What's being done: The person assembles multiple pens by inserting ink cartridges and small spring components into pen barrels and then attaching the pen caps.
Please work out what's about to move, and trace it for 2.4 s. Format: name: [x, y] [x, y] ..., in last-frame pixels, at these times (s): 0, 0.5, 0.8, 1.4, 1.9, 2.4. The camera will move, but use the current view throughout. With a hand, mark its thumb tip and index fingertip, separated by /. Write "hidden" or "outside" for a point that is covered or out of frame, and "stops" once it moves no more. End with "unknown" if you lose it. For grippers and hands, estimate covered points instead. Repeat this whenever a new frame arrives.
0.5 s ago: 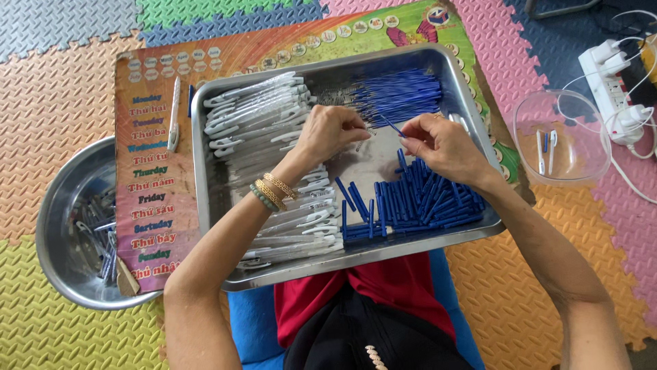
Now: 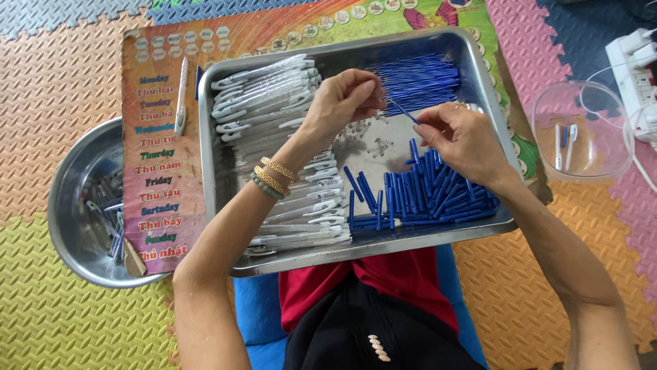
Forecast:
thin blue ink cartridge: [403, 111] [405, 113] [406, 110] [414, 112] [409, 113] [412, 129]
small metal spring: [378, 85] [387, 92] [386, 91] [403, 93] [396, 99] [406, 106]
left hand: [372, 84]/[379, 80] [378, 85]/[386, 81] [375, 84]/[383, 81] [399, 113]/[402, 93] [405, 111]/[411, 106] [410, 122]/[411, 110]
right hand: [418, 127]/[417, 121] [418, 131]/[417, 123] [424, 131]/[423, 124] [417, 128]/[414, 102] [421, 126]/[412, 111] [416, 147]/[413, 138]

